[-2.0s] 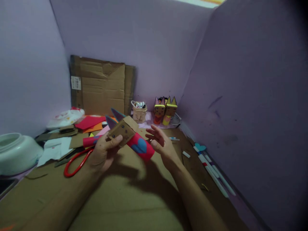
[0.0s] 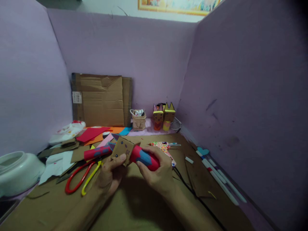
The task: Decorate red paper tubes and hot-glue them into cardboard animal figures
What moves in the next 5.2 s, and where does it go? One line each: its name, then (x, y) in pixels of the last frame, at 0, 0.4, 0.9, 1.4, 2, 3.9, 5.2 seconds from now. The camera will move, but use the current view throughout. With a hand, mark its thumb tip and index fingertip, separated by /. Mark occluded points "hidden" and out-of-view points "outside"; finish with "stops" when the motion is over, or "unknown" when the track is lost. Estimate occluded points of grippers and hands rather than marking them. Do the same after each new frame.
cardboard cat figure with red tube body: (131, 153) (128, 148) (134, 155) (137, 154) (137, 140) (145, 151) (138, 149)
left hand: (127, 153)/(128, 140) (127, 156)/(122, 147) (138, 161)/(130, 152) (141, 159)/(134, 146) (139, 141)/(136, 129) (146, 156)/(148, 135) (133, 157)/(132, 140)
right hand: (140, 162)/(141, 149) (154, 140)/(142, 147) (139, 158)/(136, 155) (142, 158)/(141, 153) (150, 146)/(140, 150) (132, 175)/(137, 166) (124, 181)/(126, 168)

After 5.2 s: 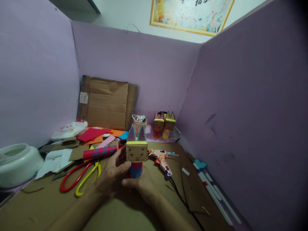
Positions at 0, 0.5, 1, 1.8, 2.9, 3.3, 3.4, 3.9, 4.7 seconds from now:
cardboard cat figure with red tube body: (137, 154) (129, 160) (129, 160) (135, 156) (144, 159) (142, 160) (142, 161) (140, 162) (145, 153)
left hand: (131, 161)/(132, 145) (131, 162)/(131, 152) (133, 165)/(136, 156) (138, 172)/(139, 168) (139, 171)/(141, 168) (138, 169)/(141, 171) (138, 170)/(141, 170) (134, 172)/(138, 169) (140, 179)/(139, 174)
right hand: (120, 185)/(123, 172) (113, 192)/(121, 182) (114, 190)/(121, 180) (125, 198)/(121, 174) (148, 156)/(152, 144) (144, 161)/(150, 145) (144, 161)/(150, 145) (141, 164)/(149, 148) (161, 149)/(162, 140)

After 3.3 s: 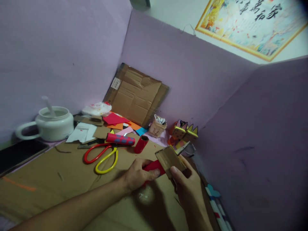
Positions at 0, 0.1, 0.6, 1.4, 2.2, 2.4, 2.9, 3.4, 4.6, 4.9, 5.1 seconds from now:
cardboard cat figure with red tube body: (166, 164) (166, 164) (164, 165) (169, 157) (168, 165) (165, 166) (163, 166) (172, 159) (162, 164) (156, 169) (152, 168)
left hand: (162, 172)/(161, 173) (163, 172)/(161, 173) (161, 173)/(160, 170) (159, 181)/(157, 175) (169, 189)/(163, 179) (169, 191)/(162, 180) (167, 189)/(159, 180) (156, 153)/(151, 151) (156, 179)/(160, 151) (157, 174)/(161, 156) (148, 174)/(154, 159)
right hand: (171, 166)/(174, 151) (171, 166)/(174, 151) (167, 167)/(173, 154) (195, 162)/(188, 151) (181, 159)/(178, 151) (177, 159)/(174, 152) (174, 163)/(172, 152) (184, 156)/(174, 155) (155, 184)/(169, 150) (149, 186)/(165, 155) (149, 185)/(166, 156)

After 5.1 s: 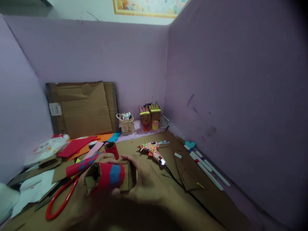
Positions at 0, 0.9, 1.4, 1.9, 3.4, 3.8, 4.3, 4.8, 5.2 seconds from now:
cardboard cat figure with red tube body: (114, 176) (118, 168) (117, 177) (118, 177) (124, 169) (128, 167) (126, 164) (132, 158) (122, 165)
left hand: (117, 183)/(116, 165) (105, 188)/(96, 147) (104, 194)/(112, 176) (106, 191)/(113, 179) (114, 176)/(123, 171) (119, 172)/(129, 167) (125, 173)/(131, 147) (118, 181)/(114, 143) (119, 186)/(116, 156)
right hand: (114, 195)/(121, 156) (121, 188)/(124, 156) (128, 178)/(120, 160) (126, 179)/(119, 162) (127, 175)/(127, 156) (127, 175)/(129, 154) (124, 176)/(130, 150) (127, 175)/(131, 147) (119, 192)/(125, 147)

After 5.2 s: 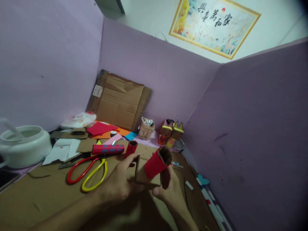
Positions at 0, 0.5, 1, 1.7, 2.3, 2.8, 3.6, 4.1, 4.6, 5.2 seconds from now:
cardboard cat figure with red tube body: (152, 168) (156, 182) (151, 176) (144, 163) (138, 158) stops
colorful patterned hot glue gun: (164, 164) (164, 164) (164, 164) (165, 162) (195, 161) (163, 171) (159, 171) (159, 172) (160, 175) (162, 175)
left hand: (142, 185)/(144, 156) (130, 185)/(145, 163) (130, 181)/(144, 161) (127, 171)/(138, 156) (125, 170)/(134, 153) (131, 168)/(135, 154) (134, 169)/(136, 155) (135, 169)/(136, 156) (133, 167)/(134, 153) (135, 169)/(135, 154)
right hand: (156, 193)/(157, 152) (153, 199)/(162, 166) (176, 223)/(189, 179) (163, 173)/(165, 173) (185, 170)/(182, 172) (162, 182)/(158, 179) (155, 186)/(151, 176) (154, 187)/(150, 178) (154, 188)/(149, 182) (154, 188)/(149, 179)

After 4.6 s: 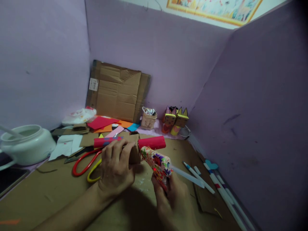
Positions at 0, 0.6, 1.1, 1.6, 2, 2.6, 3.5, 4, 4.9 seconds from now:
cardboard cat figure with red tube body: (137, 147) (137, 147) (137, 145) (144, 154) (148, 158) (150, 163) (151, 166) (153, 168) (149, 167)
colorful patterned hot glue gun: (159, 164) (160, 164) (169, 168) (170, 146) (161, 147) stops
left hand: (134, 158)/(133, 143) (137, 159)/(135, 144) (132, 156)/(128, 139) (139, 164)/(134, 144) (138, 169)/(138, 148) (132, 173)/(141, 150) (140, 178)/(145, 154) (141, 179)/(145, 154) (139, 169)/(141, 144)
right hand: (157, 177)/(152, 171) (156, 177)/(151, 168) (165, 178)/(164, 175) (165, 141)/(169, 147) unknown

